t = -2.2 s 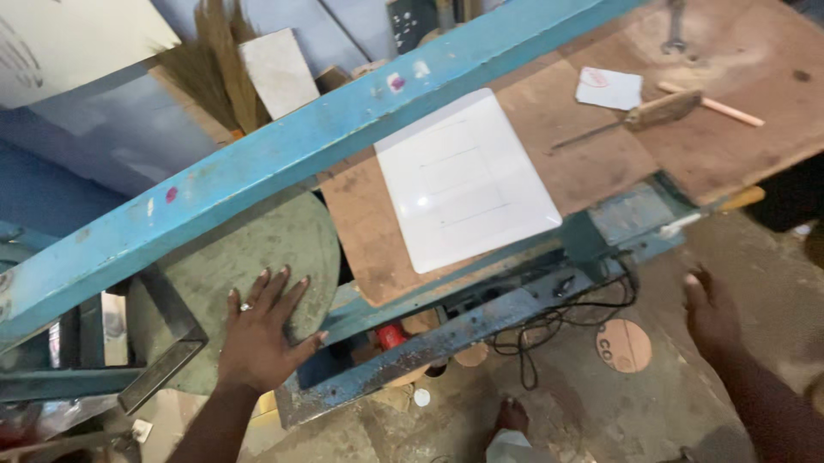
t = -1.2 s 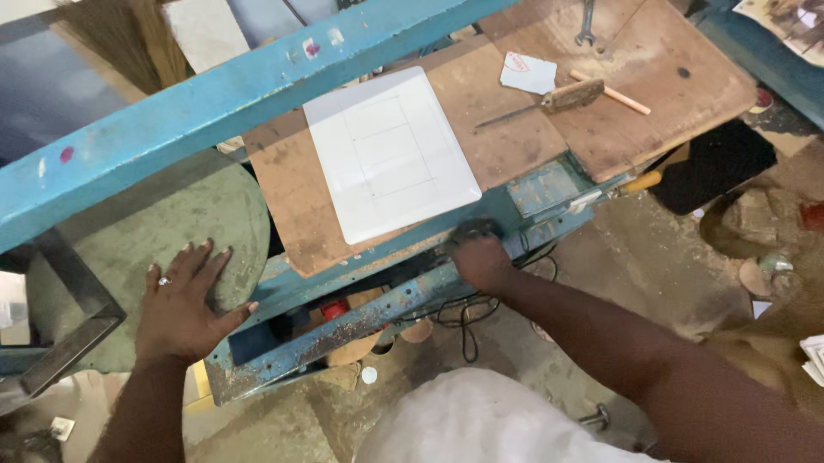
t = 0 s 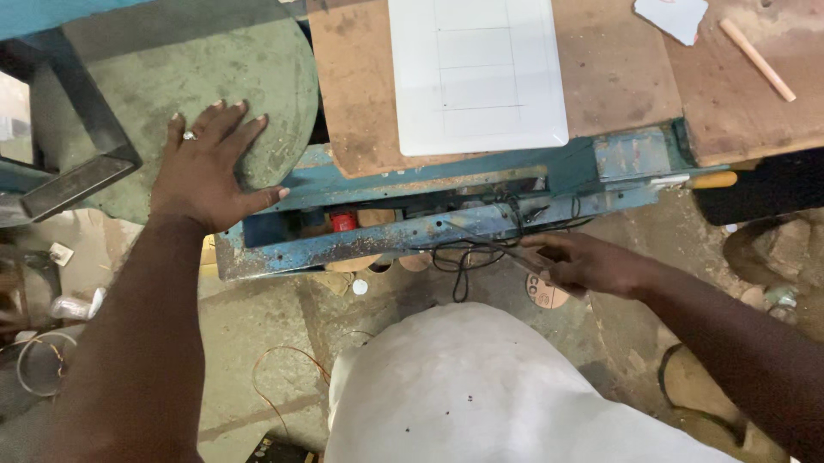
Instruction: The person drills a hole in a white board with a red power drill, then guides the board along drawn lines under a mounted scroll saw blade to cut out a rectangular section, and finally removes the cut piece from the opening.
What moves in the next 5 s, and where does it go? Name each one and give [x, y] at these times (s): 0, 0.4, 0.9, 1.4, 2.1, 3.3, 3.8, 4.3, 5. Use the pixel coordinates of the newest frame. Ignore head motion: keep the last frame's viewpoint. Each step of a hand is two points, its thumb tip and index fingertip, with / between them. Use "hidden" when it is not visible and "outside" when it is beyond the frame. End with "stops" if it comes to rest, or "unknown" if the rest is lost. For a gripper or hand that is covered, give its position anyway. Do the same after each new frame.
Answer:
white board with drawn lines: [476, 62] [476, 62] [476, 62] [476, 62] [476, 62] [396, 66] [402, 71] [408, 76] [605, 112]
wooden-handled metal file: [530, 260] [516, 238] [441, 226] stops
pale wooden stick: [757, 59] [757, 59] [757, 59] [757, 59] [763, 182] hidden hidden hidden hidden
left hand: [286, 199]/[261, 116] [285, 201]/[262, 118] [284, 199]/[258, 115] [280, 198]/[256, 115] [290, 195]/[260, 139] [333, 148]/[314, 117] unknown
right hand: [547, 273]/[526, 246] [538, 256]/[522, 230] [480, 229]/[473, 196] [670, 99]/[679, 88] [749, 180]/[763, 166] outside outside [792, 370]/[780, 366] outside

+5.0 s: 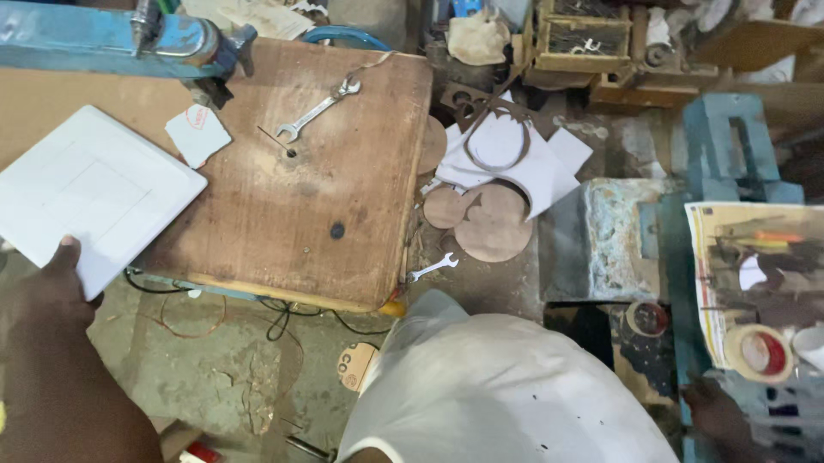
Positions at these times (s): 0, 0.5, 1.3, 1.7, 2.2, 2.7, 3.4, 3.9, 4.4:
white board with drawn lines: [93, 195] [40, 168] [211, 153] [221, 135] [219, 141] [210, 149] [215, 161] [231, 172] [244, 163]
steel open-ended wrench: [315, 111] [315, 111] [315, 111] [315, 111] [315, 111] [315, 111] [315, 111] [312, 69] [322, 74]
left hand: [62, 240]/[62, 263] [61, 226]/[59, 218] [226, 198]/[214, 188] [243, 163]/[226, 159] [253, 158]/[234, 152] [249, 153]/[231, 155] [255, 155]/[242, 155] [309, 163]/[307, 158] outside
right hand: [671, 384]/[669, 373] [586, 221]/[581, 210] [278, 140]/[263, 144] [267, 119]/[258, 125] [270, 128]/[259, 132] [270, 131]/[260, 136] [271, 129]/[262, 138] [344, 86]/[350, 76] [246, 74]/[213, 50]

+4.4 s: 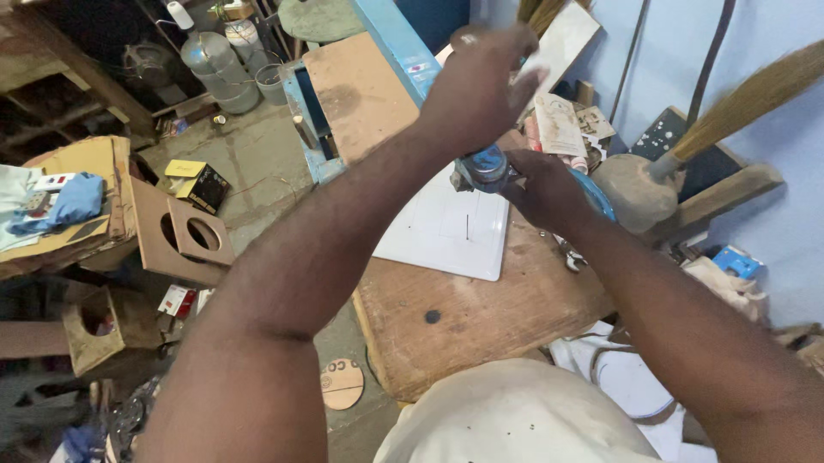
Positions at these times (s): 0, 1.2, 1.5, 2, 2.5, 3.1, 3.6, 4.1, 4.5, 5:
steel open-ended wrench: [570, 255] [570, 255] [570, 255] [570, 255] [570, 255] [600, 196] [536, 150] [496, 135] [554, 221] [631, 337]
left hand: [531, 88]/[520, 66] [491, 193]/[537, 171] [488, 202]/[535, 177] [493, 204]/[534, 184] [486, 204]/[520, 179] [502, 170]/[502, 161] [509, 164]/[504, 154] [507, 163]/[509, 154] [516, 166]/[518, 155] [511, 152]/[511, 144]
right hand: [505, 187]/[504, 158] [448, 237]/[476, 187] [450, 237]/[469, 193] [471, 231]/[470, 221] [485, 211]/[480, 231] [615, 208]/[627, 203] [554, 75]/[545, 107] [481, 97]/[490, 119] [471, 145]/[482, 156] [485, 133]/[487, 143]

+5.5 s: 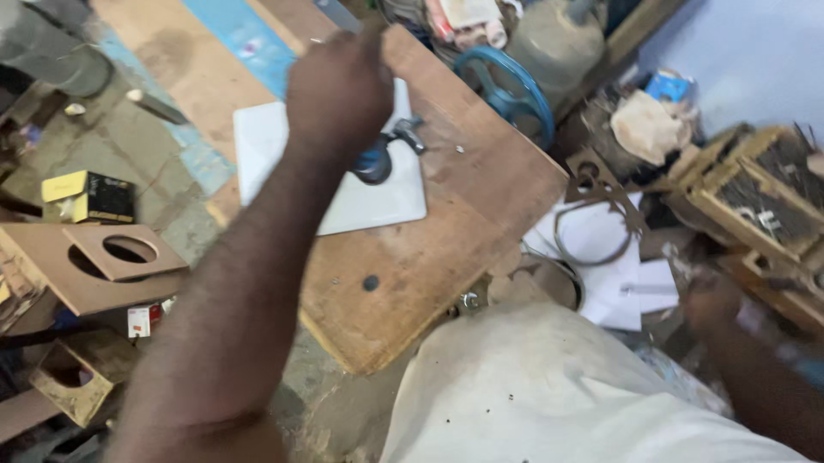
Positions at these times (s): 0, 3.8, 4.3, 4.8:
right hand: [671, 255]/[675, 261] outside outside outside

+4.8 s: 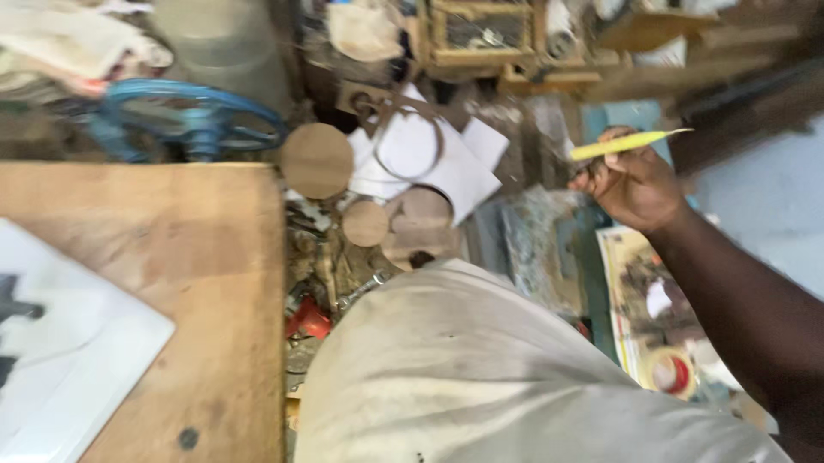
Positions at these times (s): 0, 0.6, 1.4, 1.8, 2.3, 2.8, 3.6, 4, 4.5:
white board with drawn lines: [58, 347] [58, 347] [29, 317] [31, 320] [29, 320] [28, 306] [31, 285] [33, 281] [37, 277]
yellow-handled pointed tool: [623, 143] [380, 173] [110, 260] [107, 265] [100, 270] [105, 266] [114, 254] [119, 259] [90, 255]
right hand: [614, 158]/[614, 152] [413, 191]/[386, 179] [119, 265]/[96, 258] [118, 266]/[92, 266] [110, 268]/[72, 277] [115, 261]/[78, 269] [118, 251]/[91, 255] [120, 256]/[88, 268] [93, 248]/[19, 261]

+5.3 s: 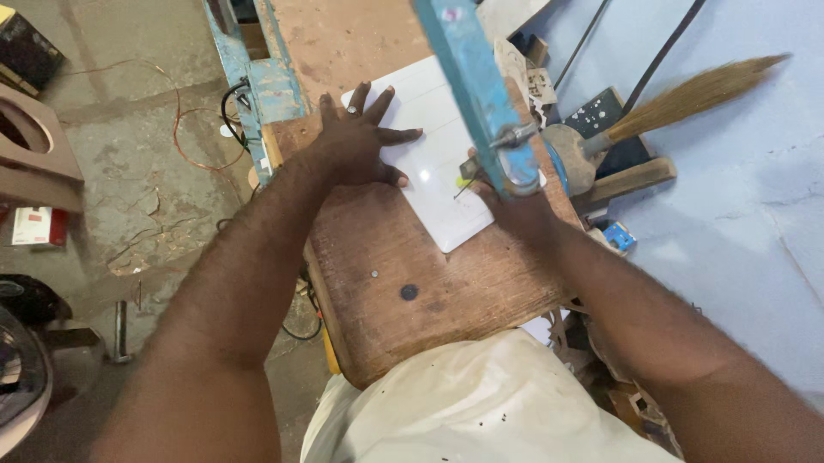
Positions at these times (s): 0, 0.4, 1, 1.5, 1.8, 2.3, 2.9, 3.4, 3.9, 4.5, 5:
white board with drawn lines: [440, 152] [455, 155] [462, 152] [461, 153] [458, 152] [445, 151] [445, 150] [453, 146] [475, 156] [505, 200] [506, 229]
yellow-handled pointed tool: [463, 181] [479, 199] [464, 198] [462, 194] [466, 191] [471, 167] [478, 139] [481, 135] [511, 174] [549, 221] [586, 242]
left hand: [405, 194]/[416, 135] [447, 232]/[412, 155] [454, 251]/[418, 151] [456, 247]/[417, 156] [468, 247]/[418, 168] [472, 241]/[421, 184] [471, 239]/[424, 181] [468, 237]/[425, 175] [457, 237]/[433, 169] [426, 201]/[443, 175] [437, 188]/[430, 154]
right hand: [474, 189]/[474, 164] [485, 208]/[481, 192] [473, 205]/[464, 188] [471, 201]/[464, 182] [473, 197]/[468, 173] [499, 158]/[494, 146] [511, 153]/[503, 138] [518, 147]/[510, 127] [519, 165]/[517, 143] [558, 231]/[560, 211] [589, 247]/[597, 236]

